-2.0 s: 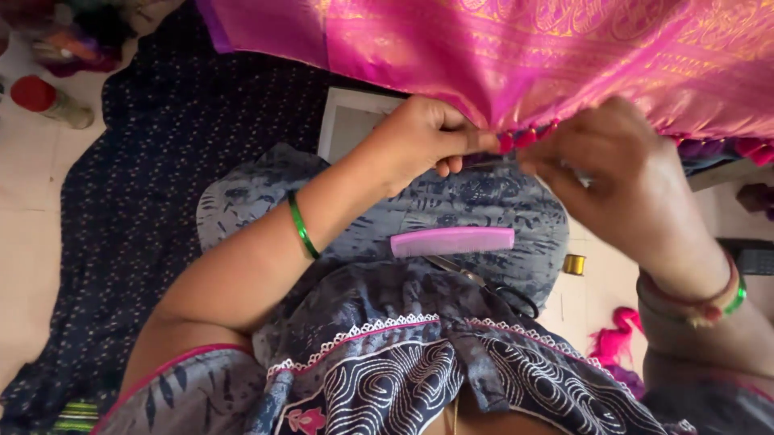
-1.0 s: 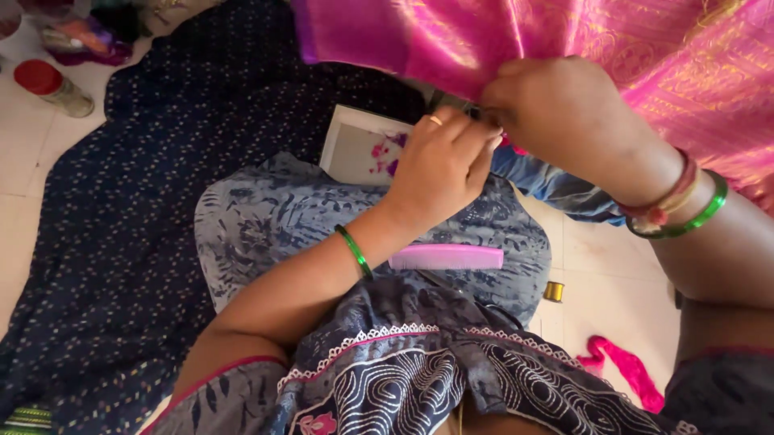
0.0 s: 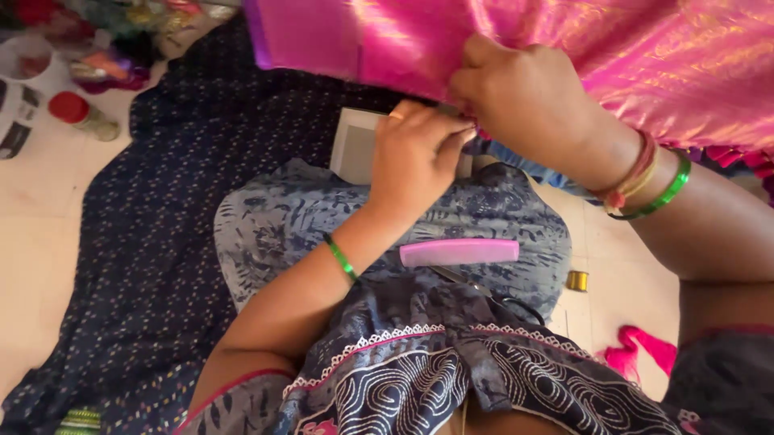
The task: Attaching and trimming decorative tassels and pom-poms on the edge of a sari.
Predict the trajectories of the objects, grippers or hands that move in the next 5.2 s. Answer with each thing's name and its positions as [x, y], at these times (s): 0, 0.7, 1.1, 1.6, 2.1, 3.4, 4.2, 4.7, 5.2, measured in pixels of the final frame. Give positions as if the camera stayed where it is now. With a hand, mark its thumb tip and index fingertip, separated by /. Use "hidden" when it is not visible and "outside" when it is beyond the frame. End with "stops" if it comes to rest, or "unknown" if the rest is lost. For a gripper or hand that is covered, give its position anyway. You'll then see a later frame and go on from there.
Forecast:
pink and gold sari: [532, 36] [515, 57] [529, 37] [504, 61] [509, 61] [500, 51] [513, 57] [505, 61] [509, 62]
left hand: [470, 136]/[470, 126] [472, 141]/[473, 134] [482, 141]/[482, 128] [480, 148]/[475, 142] [481, 131]/[472, 139] [477, 150]/[474, 147] [480, 149]/[477, 146] [490, 174]/[487, 161] [467, 147]/[483, 126]
right hand: [467, 106]/[465, 100] [512, 156]/[502, 148] [493, 122]/[489, 110] [499, 132]/[495, 132] [494, 131]/[492, 135] [505, 135]/[498, 127] [502, 149]/[507, 133] [493, 158]/[500, 151] [508, 151]/[512, 147]

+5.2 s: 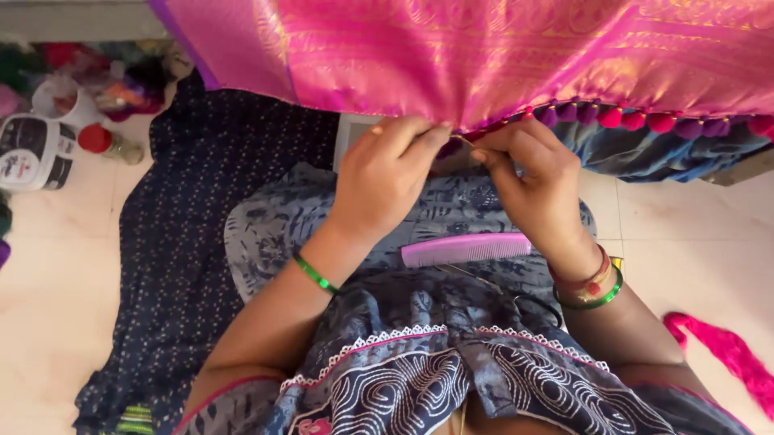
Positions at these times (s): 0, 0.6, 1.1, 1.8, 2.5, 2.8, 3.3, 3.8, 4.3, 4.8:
pink and gold sari: [466, 58] [462, 59] [449, 59] [452, 54] [466, 60] [460, 56] [456, 40] [454, 39] [449, 40] [449, 35]
black-handled scissors: [505, 294] [505, 294] [505, 294] [505, 294] [505, 294] [505, 294] [481, 283] [546, 291] [518, 208] [514, 184]
short purple thread tuft on a needle: hidden [440, 154] [434, 152] [424, 148] [447, 157] [437, 128] [437, 114] [430, 121] stops
left hand: [436, 150]/[448, 127] [436, 128]/[423, 135] [453, 154]/[452, 143] [445, 149]/[437, 143] [426, 135]/[419, 137] [442, 151]/[439, 151] [433, 124]/[431, 127] [421, 126]/[416, 128] [402, 120]/[394, 128] [402, 115]/[396, 120]
right hand: [482, 148]/[484, 144] [490, 153]/[464, 142] [472, 150]/[466, 140] [469, 138]/[455, 128] [478, 136]/[486, 132] [455, 173]/[454, 172] [527, 321]/[513, 291] [581, 321]/[570, 308] [565, 273]/[562, 270] [543, 255]/[558, 246]

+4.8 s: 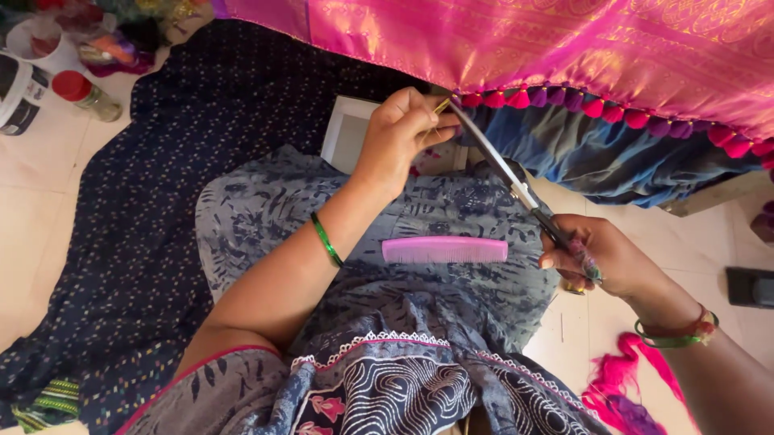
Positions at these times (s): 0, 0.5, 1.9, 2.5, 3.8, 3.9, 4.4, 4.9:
pink and gold sari: [490, 43] [503, 39] [506, 42] [496, 53] [501, 56] [501, 54] [504, 53] [497, 56]
black-handled scissors: [522, 196] [576, 181] [466, 279] [469, 289] stops
short purple thread tuft on a needle: [451, 121] [447, 120] [409, 133] [483, 163] hidden hidden hidden hidden
left hand: [433, 110]/[427, 114] [459, 96]/[468, 98] [398, 115]/[413, 116] [456, 114]/[459, 95] [443, 64]/[485, 64] [440, 64]/[481, 62] [444, 66]/[489, 72] [475, 114]/[475, 102]
right hand: [542, 266]/[556, 260] [584, 248]/[611, 223] [497, 287]/[476, 268] [485, 146]/[492, 132] [540, 232]/[535, 231] [534, 236]/[528, 233] [525, 237]/[527, 231] [525, 233]/[527, 225]

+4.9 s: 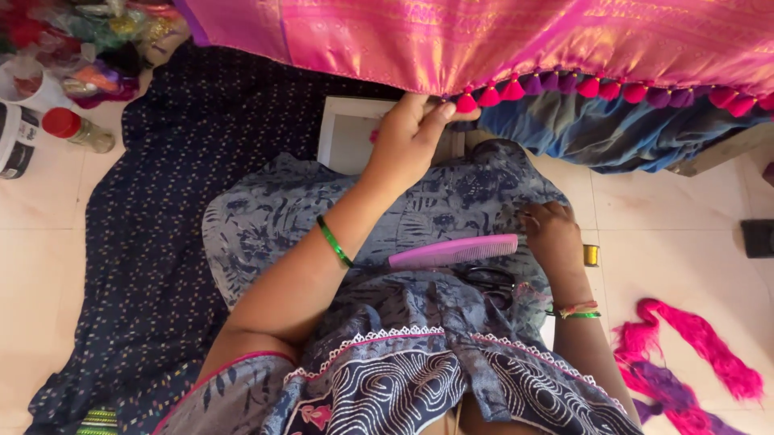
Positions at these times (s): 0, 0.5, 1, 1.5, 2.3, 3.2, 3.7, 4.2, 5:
pink and gold sari: [472, 41] hidden hidden hidden hidden hidden hidden [433, 32] [433, 32]
pink plastic comb: [453, 251] [453, 251] [453, 251] [453, 251] [453, 251] [453, 251] [461, 234] [555, 214] [615, 217]
long purple thread bundle on a needle: [668, 393] [668, 393] [673, 349] [680, 322] [502, 223] [293, 150] [415, 151] [632, 152] [484, 206]
left hand: [454, 107]/[454, 93] [457, 188]/[462, 177] [435, 203]/[442, 200] [431, 190]/[437, 187] [472, 212]/[476, 201] [312, 98]/[315, 74] unknown
right hand: [528, 218]/[529, 209] outside [652, 381]/[656, 386] [619, 354]/[619, 347] [486, 200]/[485, 186] [600, 284]/[605, 280] [478, 248]/[475, 229] [585, 250]/[589, 248] [616, 240]/[628, 240]

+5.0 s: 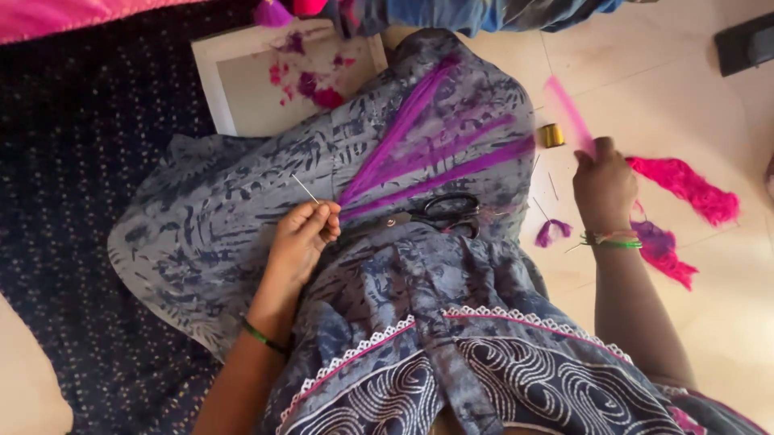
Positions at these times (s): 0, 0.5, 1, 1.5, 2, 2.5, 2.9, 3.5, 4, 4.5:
pink plastic comb: [571, 118] [489, 143] [526, 108] [576, 82] [482, 78] [569, 47] [534, 101] [609, 99] [532, 109] [546, 118]
long purple thread bundle on a needle: [417, 151] [412, 150] [412, 149] [410, 144] [414, 156] [435, 145] [431, 150] [429, 144] [431, 146] [423, 147]
left hand: [322, 209]/[335, 210] [309, 197]/[320, 196] [301, 197]/[312, 194] [298, 196]/[310, 194] [324, 201]/[341, 201] [321, 181]/[333, 181] [320, 192]/[331, 196] [318, 189]/[329, 193] [319, 187]/[330, 189] [307, 171]/[321, 171]
right hand: [575, 149]/[588, 146] [538, 173]/[549, 166] [537, 163]/[543, 158] [563, 139]/[557, 124] [488, 120]/[452, 96] [563, 106]/[564, 103] [556, 138]/[559, 129] [609, 147]/[616, 138] [574, 158]/[579, 146] [569, 169]/[568, 149]

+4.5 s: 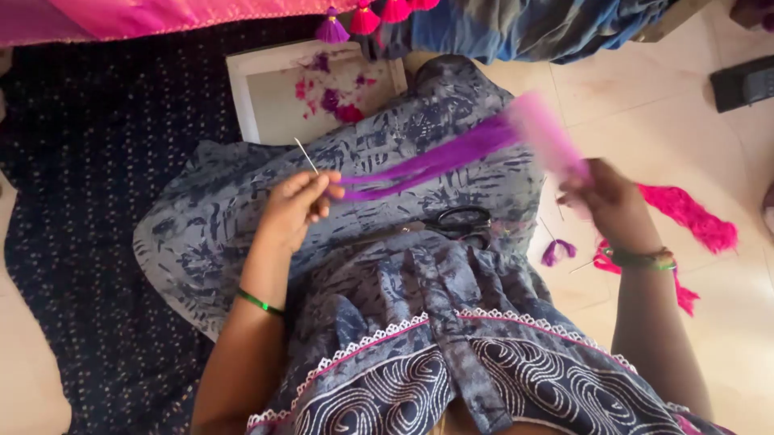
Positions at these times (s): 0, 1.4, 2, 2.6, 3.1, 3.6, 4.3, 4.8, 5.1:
pink plastic comb: [550, 143] [421, 214] [421, 214] [421, 214] [488, 133] [546, 133] [589, 113] [513, 126] [560, 123]
long purple thread bundle on a needle: [433, 162] [442, 171] [408, 126] [414, 152] [421, 151] [450, 158] [431, 171] [429, 167] [430, 162]
left hand: [323, 180]/[336, 180] [413, 164]/[418, 159] [360, 109]/[371, 98] [299, 164]/[311, 159] [307, 167]/[316, 166] [359, 174]/[365, 187] [324, 183]/[327, 197] [331, 182]/[332, 195] [321, 185]/[321, 197]
right hand: [571, 188]/[570, 170] [442, 139]/[441, 127] [461, 144]/[453, 147] [499, 166]/[490, 151] [498, 185]/[506, 173] [557, 170]/[564, 158] [570, 161]/[574, 145] [546, 179]/[552, 174] [557, 172]/[562, 163]

